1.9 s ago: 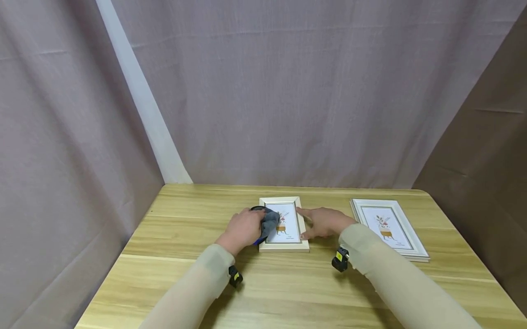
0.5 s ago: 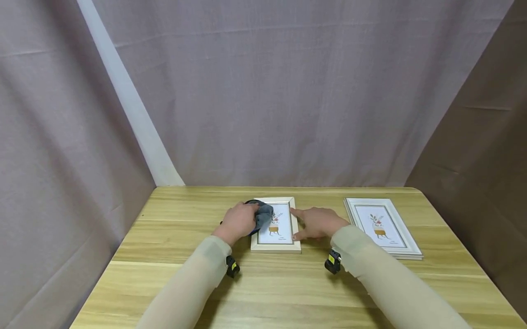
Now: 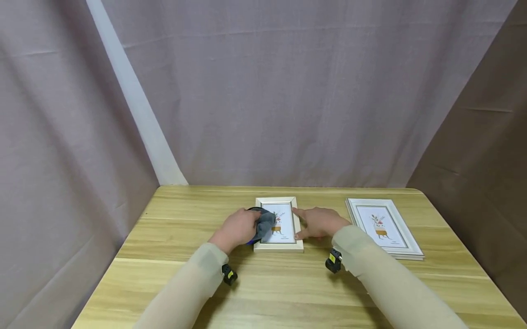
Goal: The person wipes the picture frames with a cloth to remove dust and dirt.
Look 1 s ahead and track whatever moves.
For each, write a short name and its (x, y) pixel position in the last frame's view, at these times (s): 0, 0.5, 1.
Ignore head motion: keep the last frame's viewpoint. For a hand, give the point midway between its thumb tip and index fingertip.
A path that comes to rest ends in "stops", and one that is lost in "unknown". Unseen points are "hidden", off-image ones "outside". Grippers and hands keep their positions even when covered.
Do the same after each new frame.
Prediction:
dark gray cleaning cloth: (261, 225) (260, 235) (258, 244)
left hand: (267, 217) (267, 226) (267, 233)

